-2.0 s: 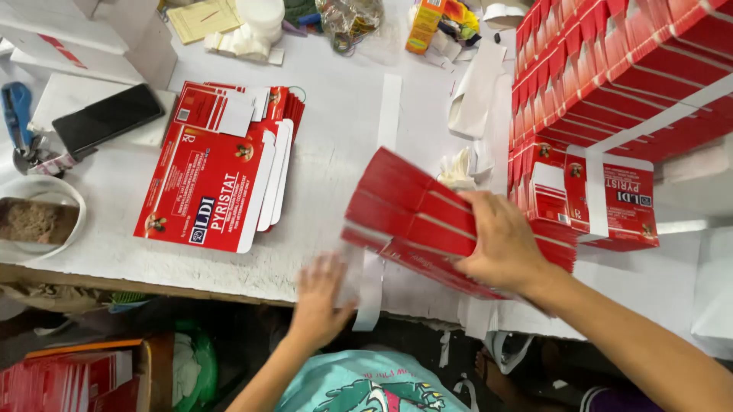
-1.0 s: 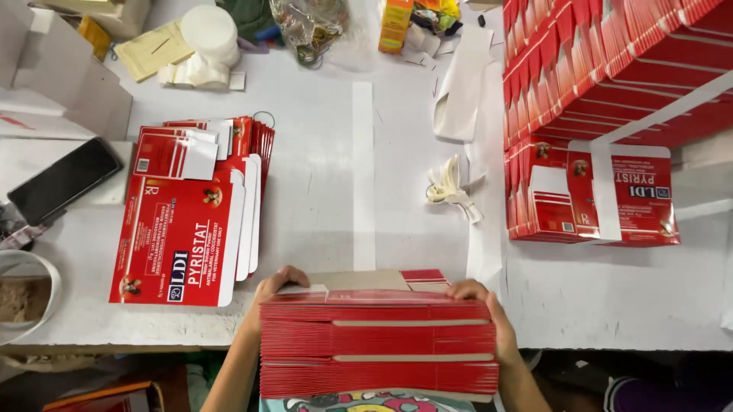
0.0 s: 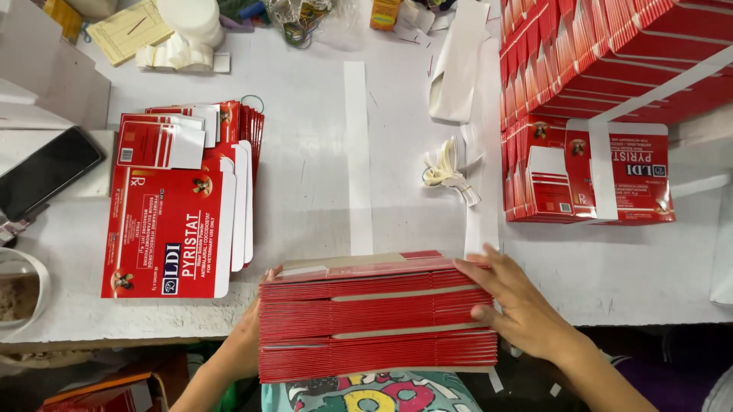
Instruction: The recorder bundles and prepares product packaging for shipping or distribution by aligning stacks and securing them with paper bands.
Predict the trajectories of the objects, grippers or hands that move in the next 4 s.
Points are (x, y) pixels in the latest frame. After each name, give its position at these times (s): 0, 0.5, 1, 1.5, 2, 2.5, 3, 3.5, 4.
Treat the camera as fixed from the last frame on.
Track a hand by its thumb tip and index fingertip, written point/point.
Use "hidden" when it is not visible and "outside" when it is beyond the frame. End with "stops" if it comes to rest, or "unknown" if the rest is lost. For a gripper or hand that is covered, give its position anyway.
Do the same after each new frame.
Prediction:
stack of red flat cartons: (378, 320) (368, 309) (370, 308) (375, 266) (362, 252) (361, 248) (358, 238) (361, 235) (355, 234)
white paper band: (359, 160) (359, 160) (359, 160) (359, 160) (359, 160) (359, 160) (359, 160) (359, 160) (366, 360)
left hand: (302, 345)/(280, 275) (300, 308)/(283, 264) (307, 315)/(307, 277) (296, 341)/(297, 277) (288, 315)/(286, 274) (311, 297)/(266, 235) (374, 285)/(366, 225) stops
right hand: (472, 337)/(460, 263) (438, 343)/(453, 260) (446, 331)/(446, 259) (457, 267)/(429, 201) (416, 208)/(397, 203) (417, 205)/(401, 197) (412, 204)/(410, 163) (384, 326)/(361, 307) (384, 328)/(371, 323)

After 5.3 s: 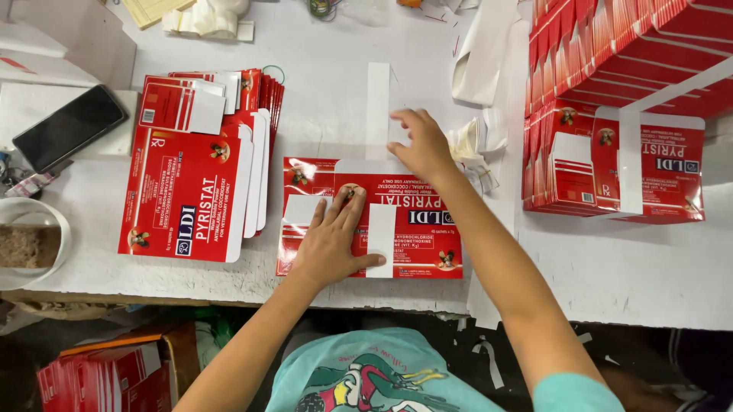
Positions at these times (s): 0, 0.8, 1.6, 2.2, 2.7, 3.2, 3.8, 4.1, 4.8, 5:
white paper band: (380, 235) (382, 214) (375, 216) stops
bunch of white tape strips: (470, 151) (470, 151) (470, 151) (465, 153) (461, 152) (480, 125) (392, 215) (391, 221) stops
left hand: (384, 266)/(359, 190) (381, 262)/(356, 190) (378, 261)/(380, 204) (378, 260)/(379, 208) (379, 260)/(379, 208) (377, 260)/(379, 209) (376, 258)/(372, 207) (375, 257)/(369, 203) (378, 259)/(366, 196) (379, 260)/(367, 196)
right hand: (387, 139)/(394, 109) (387, 218)/(379, 207) (355, 175)/(376, 145) (514, 143)/(504, 138) (486, 141)/(476, 141) (531, 140)/(524, 137) (402, 238)/(399, 234) (397, 235)/(398, 226) (390, 237)/(388, 222) (394, 239)/(388, 229)

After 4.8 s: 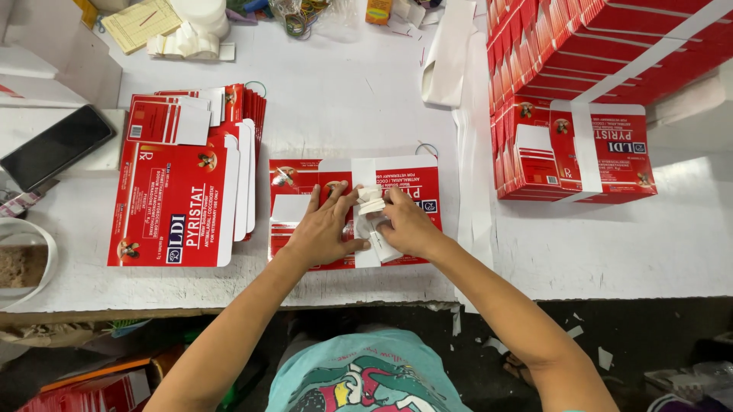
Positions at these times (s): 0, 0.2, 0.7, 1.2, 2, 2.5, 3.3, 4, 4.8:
stack of red flat cartons: (355, 213) (354, 214) (355, 213) (353, 215) (350, 212) (351, 216) (355, 208) (381, 283) (403, 261)
white paper band: (365, 217) (365, 218) (366, 217) (362, 216) (362, 212) (360, 214) (364, 207) (396, 278) (419, 258)
bunch of white tape strips: (374, 214) (375, 213) (374, 215) (400, 166) (366, 133) stops
left hand: (370, 249)/(354, 191) (370, 249)/(355, 191) (370, 248)/(357, 192) (368, 248)/(356, 190) (361, 247)/(356, 214) (364, 238)/(351, 212) (293, 170)/(277, 170) (309, 316)/(259, 246) (323, 281)/(292, 206)
right hand: (379, 228)/(376, 215) (384, 229)/(377, 222) (383, 230)/(380, 222) (525, 91)/(530, 98) (365, 237)/(366, 224) (368, 252)/(385, 182) (414, 176)/(411, 170) (450, 299)/(479, 243) (452, 307)/(451, 270)

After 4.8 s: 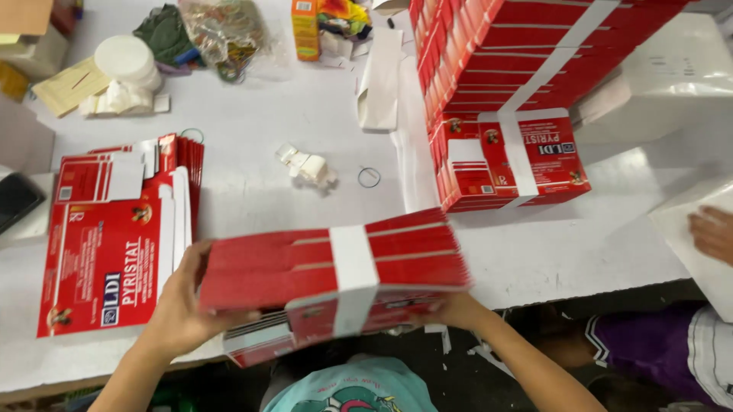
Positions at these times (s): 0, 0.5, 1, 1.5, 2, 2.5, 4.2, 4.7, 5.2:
stack of red flat cartons: (338, 284) (546, 133) (538, 131) stops
white paper band: (355, 278) (572, 119) (550, 128) stops
white paper band: hidden hidden hidden (436, 219) (421, 222) (257, 200) (243, 224) stops
left hand: (258, 315)/(223, 244) (461, 98)/(439, 109) (425, 191)/(408, 180) (347, 275)/(343, 260) (416, 222)/(422, 222) (206, 78)/(188, 77) outside outside unknown
right hand: (414, 322)/(411, 284) (639, 177)/(620, 163) (629, 204)/(657, 196) (434, 238)/(444, 230) (426, 263)/(423, 266) (289, 290)/(286, 295) unknown

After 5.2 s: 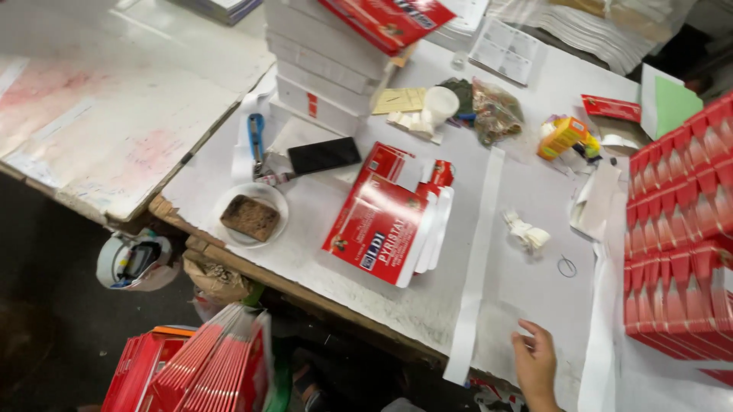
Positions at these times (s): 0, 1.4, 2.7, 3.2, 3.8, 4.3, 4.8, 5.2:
stack of red flat cartons: hidden (660, 324) (690, 325) (674, 324) (647, 323) (649, 326) (668, 332) (676, 333)
small batch of red flat cartons: hidden hidden hidden (643, 286) (394, 200) (418, 207) stops
right hand: (513, 332)/(517, 322) (670, 311)/(692, 271) (682, 313)/(691, 269) (678, 315)/(697, 269) (693, 321)/(707, 277) (664, 315)/(689, 277) (673, 313)/(661, 281) (676, 311)/(660, 280)

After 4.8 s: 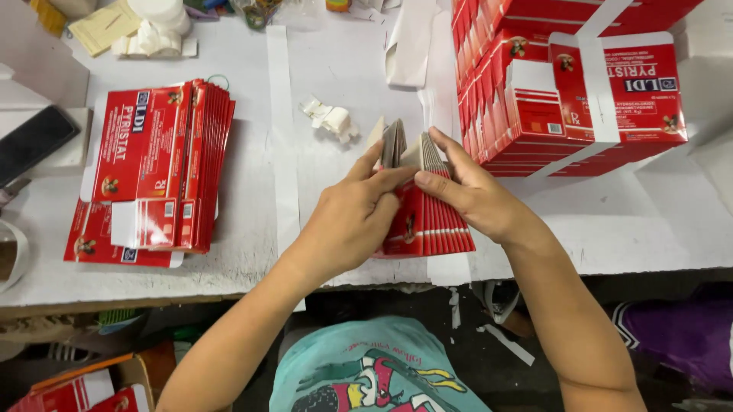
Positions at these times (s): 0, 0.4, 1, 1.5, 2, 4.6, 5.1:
stack of red flat cartons: (424, 200) (428, 198) (432, 198) (428, 203) (421, 210) hidden (297, 130)
small batch of red flat cartons: hidden hidden hidden (358, 226) (318, 237) (131, 151) (131, 151)
thin stack of red flat cartons: (86, 395) (86, 395) (86, 395) (86, 395) (86, 395) outside outside
left hand: (400, 200)/(410, 164) (403, 201)/(411, 149) (437, 215)/(420, 167) (362, 175)/(372, 153) (350, 217)/(349, 175) outside outside
right hand: (422, 177)/(431, 134) (420, 174)/(428, 133) (420, 173)/(426, 136) (427, 184)/(406, 154) (399, 199)/(376, 163) unknown

